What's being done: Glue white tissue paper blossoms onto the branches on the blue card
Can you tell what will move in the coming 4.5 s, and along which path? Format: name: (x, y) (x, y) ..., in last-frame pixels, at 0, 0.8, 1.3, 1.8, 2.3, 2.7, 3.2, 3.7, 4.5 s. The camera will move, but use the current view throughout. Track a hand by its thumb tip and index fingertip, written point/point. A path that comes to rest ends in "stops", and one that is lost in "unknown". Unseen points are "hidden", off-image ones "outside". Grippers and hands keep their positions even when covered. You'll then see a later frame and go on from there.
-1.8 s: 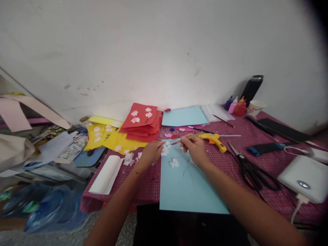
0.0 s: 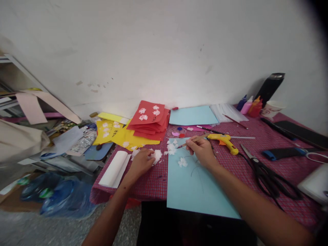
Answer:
wooden-handled craft stick tool: (192, 141) (192, 141) (192, 141) (191, 141) (190, 143) (189, 146) (188, 145) (186, 147) (186, 149)
small white tissue paper piece: hidden hidden hidden (153, 156) (155, 153) (170, 149) (170, 152) (171, 154) (174, 157)
left hand: (152, 158)/(155, 153) (151, 159)/(155, 151) (151, 159)/(154, 152) (152, 156)/(153, 158) (154, 151)/(151, 152) (169, 151)/(166, 148) (168, 153)/(166, 149) (169, 153)/(167, 151) (172, 156)/(171, 154)
right hand: (187, 140)/(188, 145) (187, 141)/(188, 145) (187, 141)/(188, 145) (186, 141)/(188, 146) (185, 142)/(186, 147) (182, 147)/(181, 152) (181, 146)/(180, 152) (180, 148)/(179, 153) (179, 154)/(178, 156)

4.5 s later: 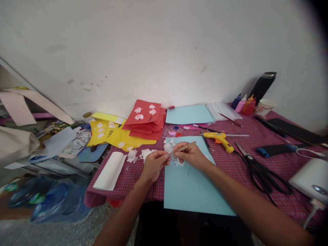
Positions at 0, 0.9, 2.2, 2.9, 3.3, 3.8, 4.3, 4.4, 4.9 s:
wooden-handled craft stick tool: (182, 148) (184, 146) (195, 136) (190, 140) stops
left hand: (169, 156)/(167, 154) (170, 158)/(171, 158) (149, 144)/(150, 142) (148, 160)/(150, 153) (148, 160)/(150, 157) (148, 157)/(151, 152) (147, 152)/(150, 152) (147, 153)/(149, 151) (148, 159)/(151, 151)
right hand: (175, 154)/(174, 156) (175, 150)/(175, 158) (189, 135)/(190, 139) (184, 141)/(186, 148) stops

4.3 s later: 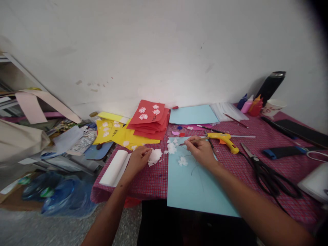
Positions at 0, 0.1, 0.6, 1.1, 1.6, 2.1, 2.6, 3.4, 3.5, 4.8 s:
wooden-handled craft stick tool: (193, 141) (193, 141) (193, 141) (193, 141) (188, 144) stops
small white tissue paper piece: hidden hidden (151, 155) (153, 152) (172, 154) (173, 155) (171, 154) (175, 155) (175, 155) (177, 157)
left hand: (151, 151)/(153, 151) (150, 152)/(153, 150) (152, 158)/(154, 150) (151, 151)/(152, 152) (171, 152)/(168, 154) (173, 153)/(169, 154) (173, 156)/(169, 150) (175, 155)/(172, 153) (175, 156)/(173, 154) (177, 159)/(177, 157)
right hand: (187, 142)/(188, 149) (187, 142)/(188, 149) (186, 142)/(187, 149) (186, 142)/(187, 148) (181, 146)/(182, 153) (180, 146)/(181, 153) (181, 145)/(181, 152) (179, 150)/(179, 150) (179, 151)/(179, 151) (179, 154)/(178, 154)

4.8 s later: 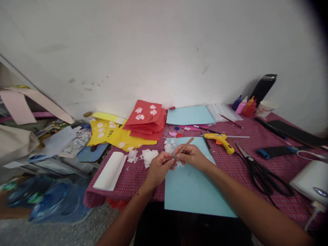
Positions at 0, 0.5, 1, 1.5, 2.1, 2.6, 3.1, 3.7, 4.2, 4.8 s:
wooden-handled craft stick tool: (184, 147) (185, 146) (191, 140) (190, 141) stops
small white tissue paper piece: (175, 159) (175, 157) (171, 151) (174, 155) hidden hidden hidden hidden hidden hidden
small white tissue paper piece: hidden hidden hidden hidden hidden hidden (148, 158) (148, 152) (171, 151) (173, 154)
left hand: (175, 160)/(174, 158) (175, 159)/(174, 157) (171, 154)/(169, 151) (173, 154)/(171, 155) (153, 145)/(153, 141) (146, 157)/(148, 153) (148, 161)/(149, 159) (149, 153)/(150, 150) (172, 148)/(171, 147) (173, 151)/(173, 150)
right hand: (176, 155)/(175, 155) (177, 150)/(179, 156) (183, 142)/(185, 148) (181, 144)/(182, 150) (185, 139)/(186, 145) (184, 140)/(185, 147) (184, 141)/(185, 148) (183, 141)/(184, 147) (184, 141)/(184, 145) (179, 145)/(180, 150)

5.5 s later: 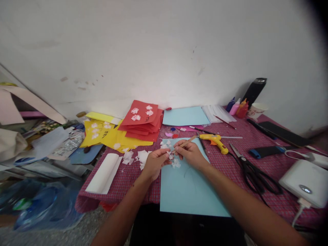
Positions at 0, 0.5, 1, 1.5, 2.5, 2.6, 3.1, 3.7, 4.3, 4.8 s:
wooden-handled craft stick tool: (184, 143) (184, 144) (184, 143) (184, 143) (182, 143) (181, 143) (200, 133) (190, 142) (195, 140) (199, 128)
small white tissue paper piece: (171, 154) (172, 156) (173, 156) (173, 156) (173, 155) (173, 155) (161, 146) hidden hidden hidden
left hand: (171, 154)/(171, 151) (172, 156)/(172, 152) (172, 156)/(173, 153) (172, 158)/(174, 153) (172, 157)/(173, 154) (173, 157)/(173, 154) (158, 147)/(160, 144) (161, 146)/(163, 142) (154, 152)/(156, 154) (156, 152)/(160, 152)
right hand: (175, 147)/(176, 149) (175, 150)/(174, 149) (174, 150)/(174, 150) (174, 152)/(174, 151) (175, 147)/(177, 153) (175, 147)/(177, 152) (192, 134)/(191, 138) (184, 144)/(182, 142) (191, 139)/(189, 136) (201, 134)/(199, 130)

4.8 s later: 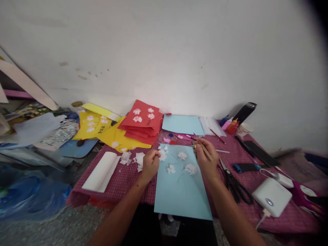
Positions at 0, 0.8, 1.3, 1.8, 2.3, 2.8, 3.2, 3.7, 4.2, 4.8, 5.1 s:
wooden-handled craft stick tool: (200, 143) (198, 176) (219, 195) (212, 191) stops
yellow hot glue gun: (195, 146) (195, 146) (195, 146) (200, 158) (204, 152) (169, 154) (149, 155) (149, 158) (145, 159) stops
left hand: (156, 157)/(160, 157) (159, 160)/(166, 160) (168, 201)/(180, 202) outside (165, 194)/(172, 191) (161, 184)/(166, 184) (162, 184)/(167, 183) (169, 192)/(173, 181) (169, 192)/(172, 184) stops
right hand: (200, 148)/(198, 143) (195, 176)/(191, 169) (222, 192)/(211, 186) (210, 157)/(213, 158) (212, 155)/(213, 156) (192, 154)/(199, 154) (179, 156)/(180, 149) (179, 156)/(180, 150) (178, 159)/(179, 153) stops

